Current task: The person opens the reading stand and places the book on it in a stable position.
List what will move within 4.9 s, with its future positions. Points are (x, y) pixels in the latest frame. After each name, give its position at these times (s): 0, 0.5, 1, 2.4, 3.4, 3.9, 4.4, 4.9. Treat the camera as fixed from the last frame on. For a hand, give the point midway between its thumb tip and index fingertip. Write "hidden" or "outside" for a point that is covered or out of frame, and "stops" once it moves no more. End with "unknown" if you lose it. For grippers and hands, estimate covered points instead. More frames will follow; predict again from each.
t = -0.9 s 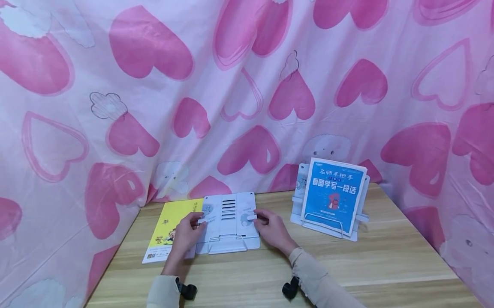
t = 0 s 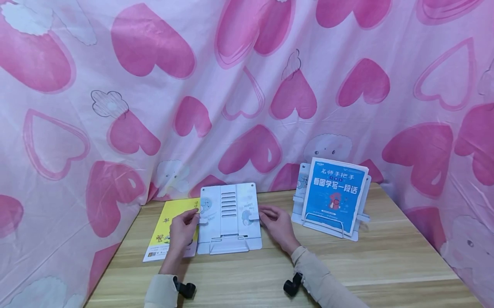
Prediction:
left hand: (197, 213) (196, 211) (197, 209) (203, 206) (217, 201) (216, 200) (211, 207) (221, 219)
right hand: (260, 212) (260, 210) (261, 209) (262, 227) (243, 249) (235, 253) (251, 236) (258, 236)

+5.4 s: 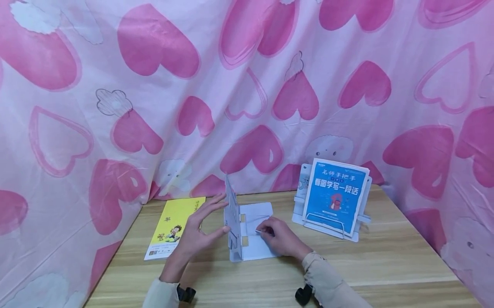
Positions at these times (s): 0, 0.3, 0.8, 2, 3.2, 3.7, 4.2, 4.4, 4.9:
light blue folding reading stand: (235, 220) (236, 217) (239, 216) (245, 218) (251, 216) (255, 216) (255, 213) (254, 213) (251, 215)
left hand: (227, 217) (224, 214) (227, 214) (233, 209) (235, 211) (239, 196) (233, 198) (230, 200) (225, 206)
right hand: (259, 235) (257, 233) (250, 235) (237, 236) (250, 236) (264, 238) (273, 234) (276, 233) (277, 230)

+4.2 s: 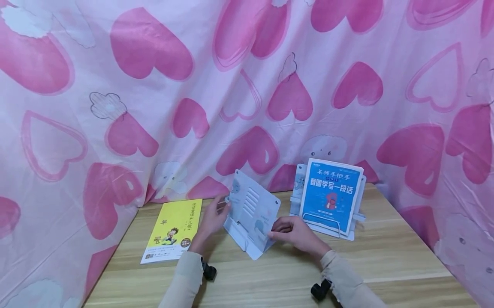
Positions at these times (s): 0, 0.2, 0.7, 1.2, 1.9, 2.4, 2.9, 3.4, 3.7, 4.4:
light blue folding reading stand: (252, 214) (250, 214) (247, 216) (243, 215) (238, 212) (236, 207) (234, 203) stops
left hand: (230, 199) (227, 201) (222, 207) (215, 214) (210, 218) (210, 216) (208, 213) (209, 213) (203, 215) (158, 234)
right hand: (270, 234) (272, 234) (273, 231) (273, 220) (270, 215) (265, 208) (262, 203) (263, 205) (264, 204) (221, 234)

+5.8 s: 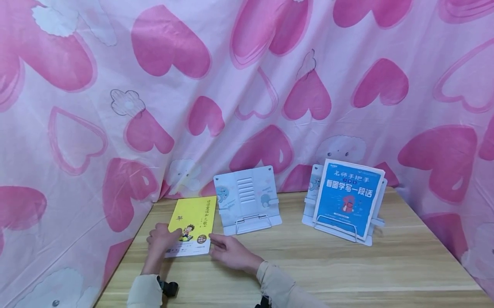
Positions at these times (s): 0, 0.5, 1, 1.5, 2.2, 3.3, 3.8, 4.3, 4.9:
yellow children's book: (191, 225) (190, 221) (187, 218) (183, 212) (210, 195) (246, 179) stops
left hand: (171, 233) (166, 223) (162, 222) (159, 221) (188, 209) (226, 193) (224, 191) stops
right hand: (207, 245) (210, 241) (210, 236) (213, 230) (239, 215) (273, 197) stops

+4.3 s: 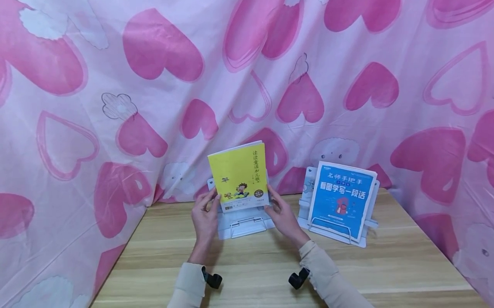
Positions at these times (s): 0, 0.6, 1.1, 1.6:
yellow children's book: (239, 177) (241, 179) (239, 187) (239, 194)
left hand: (216, 193) (218, 193) (218, 199) (217, 206)

